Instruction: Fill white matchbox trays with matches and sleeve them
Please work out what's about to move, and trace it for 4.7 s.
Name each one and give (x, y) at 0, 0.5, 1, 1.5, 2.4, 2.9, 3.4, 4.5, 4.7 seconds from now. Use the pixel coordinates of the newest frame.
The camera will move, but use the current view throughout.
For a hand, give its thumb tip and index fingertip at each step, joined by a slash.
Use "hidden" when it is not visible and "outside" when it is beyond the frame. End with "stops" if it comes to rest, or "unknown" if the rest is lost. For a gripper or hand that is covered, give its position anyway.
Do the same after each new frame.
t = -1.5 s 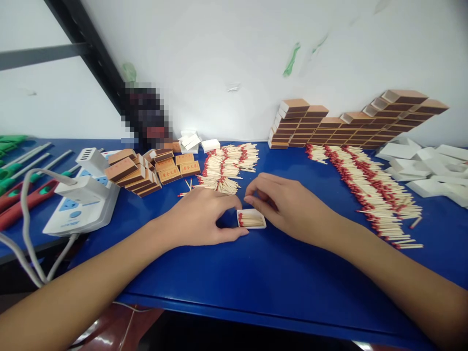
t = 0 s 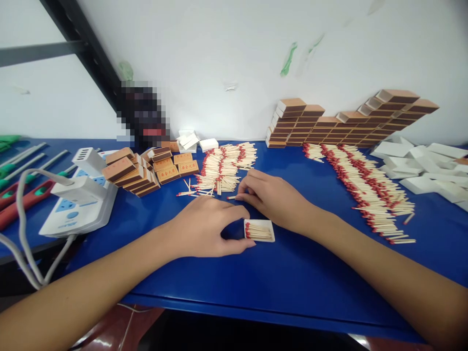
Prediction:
white matchbox tray: (260, 230) (254, 217) (245, 205) (261, 235) (258, 230) (246, 206) (248, 210) (256, 226) (256, 228)
red-tipped match: (235, 198) (246, 191) (242, 200) hidden hidden hidden hidden hidden hidden
red-tipped match: hidden hidden hidden (225, 193) (245, 181) (250, 199) (248, 205) hidden hidden
red-tipped match: hidden hidden hidden hidden hidden hidden hidden (246, 190) (241, 199)
left hand: (251, 243)/(245, 227) (248, 228)/(240, 213) (243, 218)/(233, 205) (252, 247)/(246, 229) (251, 241)/(246, 226) (241, 216)/(234, 202) (243, 221)/(236, 208) (248, 236)/(241, 222) (248, 237)/(242, 222)
right hand: (240, 194)/(243, 197) (250, 189)/(253, 191) (250, 195)/(251, 199) (231, 192)/(236, 189) (252, 184)/(255, 187) (259, 198)/(265, 201) (255, 204)/(255, 206) (259, 195)/(260, 197) (252, 199)/(254, 199)

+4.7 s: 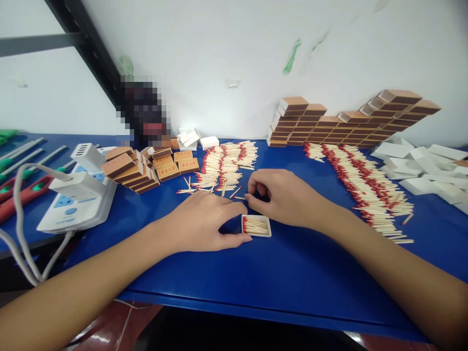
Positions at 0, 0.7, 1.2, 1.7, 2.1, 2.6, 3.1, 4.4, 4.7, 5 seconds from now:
white matchbox tray: (256, 226) (258, 229) (258, 233) (259, 235) (259, 234) (254, 218) (249, 209) stops
red-tipped match: (241, 198) (245, 208) (245, 208) (245, 208) (242, 206) (252, 193) (256, 193) (257, 192) (256, 189) (248, 205)
red-tipped match: (235, 192) (242, 199) (242, 199) (238, 201) (238, 202) (251, 191) (256, 186) (255, 189) (255, 188) (247, 203)
left hand: (248, 236)/(241, 220) (248, 239)/(243, 224) (249, 243)/(244, 228) (249, 247)/(245, 230) (249, 245)/(245, 229) (246, 229)/(240, 214) (243, 220)/(236, 206) stops
right hand: (252, 198)/(254, 197) (243, 192)/(256, 197) (243, 194)/(244, 202) (246, 199)/(251, 205) (244, 204)/(246, 206) (257, 190)/(265, 194) (260, 191)/(267, 191) (261, 191)/(263, 191) (262, 186)/(265, 192) (254, 199)/(258, 205)

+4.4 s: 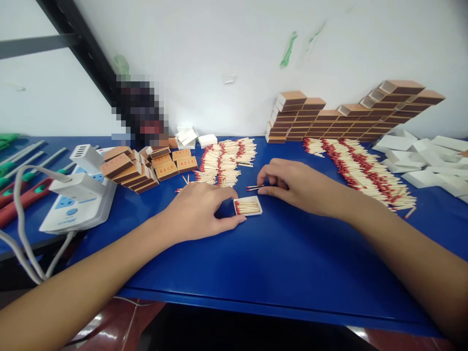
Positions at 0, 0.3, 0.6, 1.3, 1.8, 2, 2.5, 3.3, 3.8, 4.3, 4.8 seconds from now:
white matchbox tray: (248, 206) (247, 205) (246, 204) (259, 231) (258, 228) (256, 226) (248, 206) (255, 224) (250, 212) (241, 202) (254, 225)
red-tipped match: (255, 189) (254, 186) (246, 202) hidden hidden hidden hidden hidden hidden hidden hidden
red-tipped match: (254, 186) (253, 185) (245, 200) hidden hidden hidden hidden hidden hidden hidden hidden
red-tipped match: hidden hidden hidden hidden (230, 189) (238, 187) (251, 194) hidden hidden hidden hidden
red-tipped match: hidden hidden hidden hidden hidden hidden hidden (230, 189) (241, 190) (240, 198) hidden
left hand: (241, 217)/(235, 202) (241, 216)/(234, 201) (241, 215)/(232, 203) (249, 242)/(244, 225) (247, 238)/(244, 224) (248, 236)/(244, 223) (241, 217)/(238, 202) (246, 234)/(240, 221) (244, 225)/(235, 212) (239, 214)/(228, 203) (245, 236)/(238, 223)
right hand: (260, 188)/(262, 188) (260, 183)/(263, 188) (252, 196)/(256, 202) (236, 192)/(227, 193) (232, 190)/(241, 190) (241, 188)/(247, 192) (259, 193)/(267, 198) (235, 190)/(231, 192) (246, 187)/(250, 191) (246, 195)/(251, 200) (237, 189)/(233, 191)

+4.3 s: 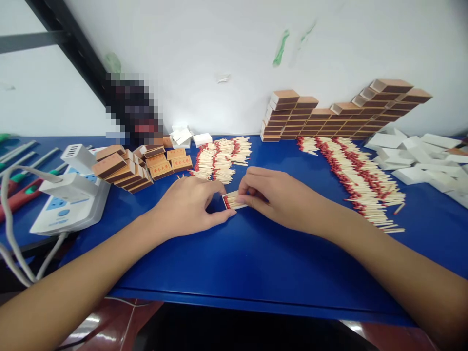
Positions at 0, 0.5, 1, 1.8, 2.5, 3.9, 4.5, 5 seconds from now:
white matchbox tray: (235, 201) (249, 223) (248, 223) (237, 195) (246, 219) stops
red-tipped match: hidden (221, 188) (222, 190) (242, 182) hidden hidden hidden hidden
left hand: (233, 212)/(222, 201) (239, 235)/(232, 222) (239, 233)/(233, 220) (233, 207)/(223, 196) (238, 229)/(233, 216) stops
right hand: (240, 194)/(245, 198) (231, 188)/(228, 190) (234, 190)/(227, 193) (248, 181)/(250, 185) (231, 185)/(219, 185) (230, 184)/(230, 186) stops

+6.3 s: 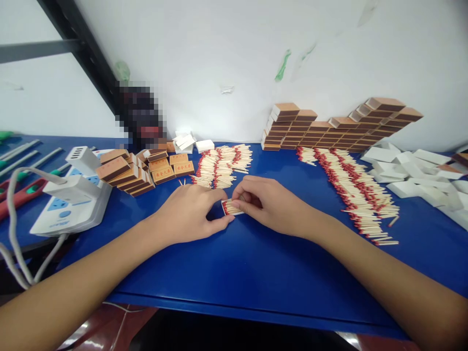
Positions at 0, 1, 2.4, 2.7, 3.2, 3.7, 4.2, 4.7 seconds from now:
white matchbox tray: (234, 208) (243, 224) (240, 215) (240, 213) (234, 201) (245, 223) stops
red-tipped match: hidden (222, 190) (232, 187) (233, 188) (233, 198) hidden hidden hidden
left hand: (230, 217)/(223, 207) (234, 233)/(230, 224) (232, 225)/(229, 213) (232, 222)/(228, 210) (228, 211)/(221, 200) (235, 230)/(233, 219) stops
right hand: (234, 199)/(236, 204) (233, 192)/(225, 191) (241, 186)/(242, 187) (242, 186)/(244, 186) (249, 197)/(247, 201) (235, 188)/(229, 188) (234, 190)/(226, 189) (233, 191)/(238, 193)

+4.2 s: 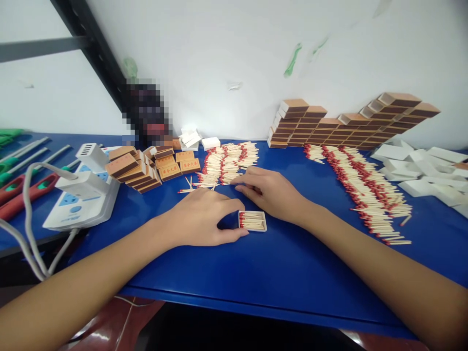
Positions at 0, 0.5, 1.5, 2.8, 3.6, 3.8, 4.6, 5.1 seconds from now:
white matchbox tray: (252, 221) (251, 218) (240, 198) (251, 216) (248, 210) (241, 198) stops
red-tipped match: (231, 184) (237, 189) (240, 196) hidden hidden hidden hidden hidden
red-tipped match: hidden hidden hidden (232, 186) (241, 187) (250, 181) (245, 195) (245, 197)
left hand: (244, 230)/(239, 218) (242, 227)/(239, 215) (236, 210)/(230, 198) (242, 226)/(239, 214) (240, 219)/(236, 205) (237, 207)/(231, 195) stops
right hand: (241, 186)/(232, 186) (240, 188)/(244, 190) (247, 196)/(249, 199) (240, 187)/(235, 188) (250, 183)/(251, 188) (256, 181)/(258, 185) (249, 193)/(249, 197) (253, 198)/(257, 204)

